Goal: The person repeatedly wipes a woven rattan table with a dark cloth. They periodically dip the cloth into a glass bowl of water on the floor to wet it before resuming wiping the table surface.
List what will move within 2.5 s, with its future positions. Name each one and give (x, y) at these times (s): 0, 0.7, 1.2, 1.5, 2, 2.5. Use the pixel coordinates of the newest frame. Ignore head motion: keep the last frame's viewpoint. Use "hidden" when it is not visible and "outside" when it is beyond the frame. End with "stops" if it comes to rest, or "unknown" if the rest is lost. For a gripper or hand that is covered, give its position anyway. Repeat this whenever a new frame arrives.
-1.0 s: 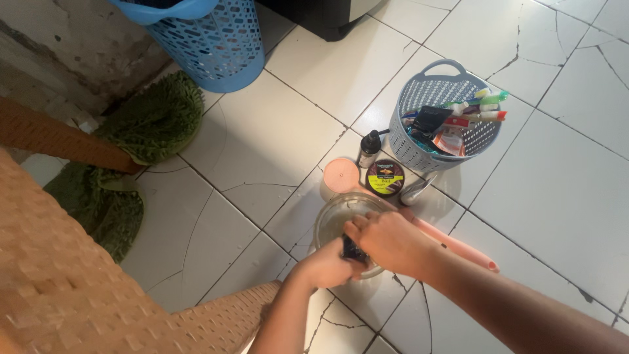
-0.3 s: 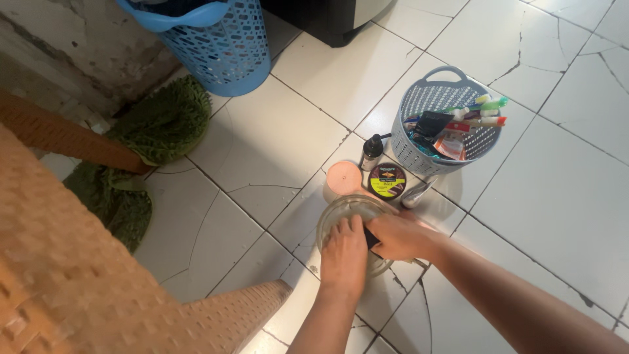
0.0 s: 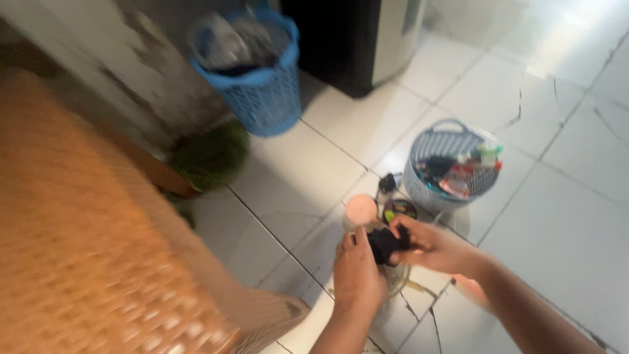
dark cloth: (386, 244) hidden outside outside outside outside

